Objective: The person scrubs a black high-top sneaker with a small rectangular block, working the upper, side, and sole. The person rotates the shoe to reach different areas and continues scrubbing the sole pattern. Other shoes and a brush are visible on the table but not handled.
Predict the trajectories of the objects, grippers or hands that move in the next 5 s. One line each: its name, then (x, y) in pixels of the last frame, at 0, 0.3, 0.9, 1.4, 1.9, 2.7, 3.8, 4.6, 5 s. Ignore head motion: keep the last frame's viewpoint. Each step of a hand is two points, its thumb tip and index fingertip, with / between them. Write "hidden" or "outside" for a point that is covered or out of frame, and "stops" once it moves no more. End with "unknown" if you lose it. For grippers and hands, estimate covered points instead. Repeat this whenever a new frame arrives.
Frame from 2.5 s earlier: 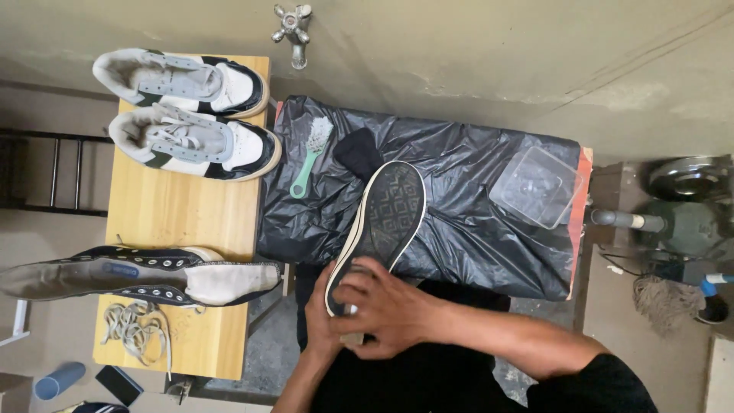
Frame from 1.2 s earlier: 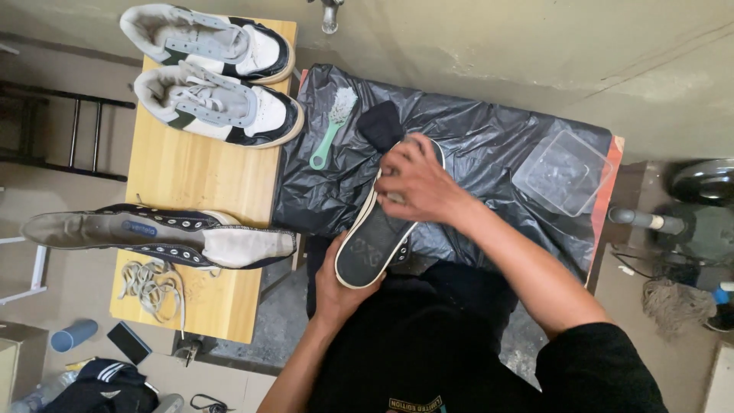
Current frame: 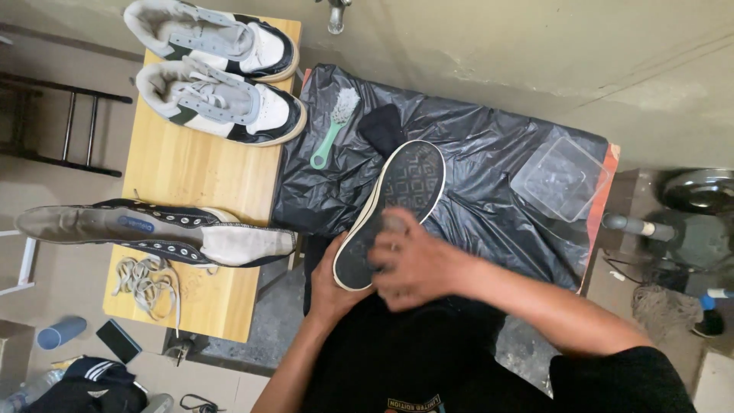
rectangular wooden scrub brush: (391, 239) (393, 209) (391, 237) (413, 179) (381, 271) (420, 166) (394, 204) (468, 131) (426, 135)
left hand: (379, 286)/(343, 233) (379, 284)/(345, 235) (382, 284)/(345, 235) (378, 283)/(345, 237) (368, 276)/(346, 240) (378, 286)/(343, 242) (373, 286)/(339, 244) (376, 285)/(339, 244) (379, 286)/(347, 247)
right hand: (377, 294)/(383, 282) (377, 252)/(380, 244) (363, 257)/(370, 246) (388, 194)/(397, 190) (363, 305)/(369, 299) (402, 172)/(404, 165) (369, 231)/(372, 219) (489, 85)/(464, 87) (421, 135)/(420, 106)

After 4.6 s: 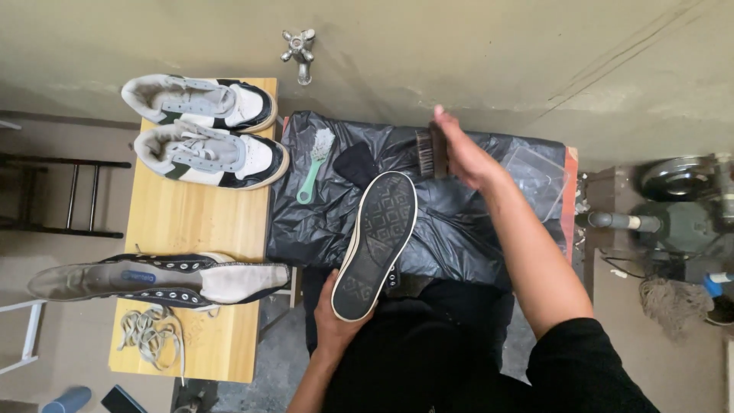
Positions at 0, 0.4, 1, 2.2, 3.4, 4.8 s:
black high-top sneaker: (376, 243) (381, 244) (384, 249) (385, 250) (390, 247) (392, 242)
rectangular wooden scrub brush: (432, 151) (397, 160) (416, 215) (408, 175) (385, 288) (376, 319)
left hand: (372, 306)/(333, 272) (375, 307)/(339, 273) (377, 312)/(348, 281) (378, 314)/(345, 279) (385, 316)/(352, 277) (382, 311)/(351, 269)
right hand: (441, 110)/(425, 115) (392, 160)/(389, 136) (412, 221)/(403, 196) (407, 185)/(398, 165) (376, 306)/(365, 285) (384, 327)/(362, 324)

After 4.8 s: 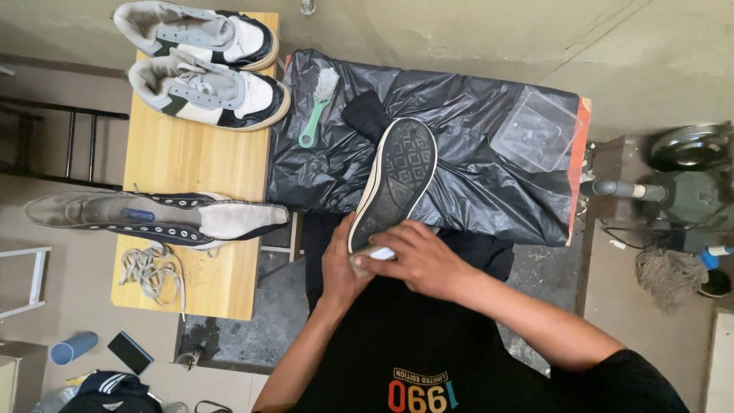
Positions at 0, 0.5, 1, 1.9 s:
rectangular wooden scrub brush: (376, 257) (416, 175) (383, 225) (392, 192)
right hand: (383, 265)/(362, 262) (422, 182)/(399, 176) (390, 225)/(366, 237) (403, 198)/(379, 203)

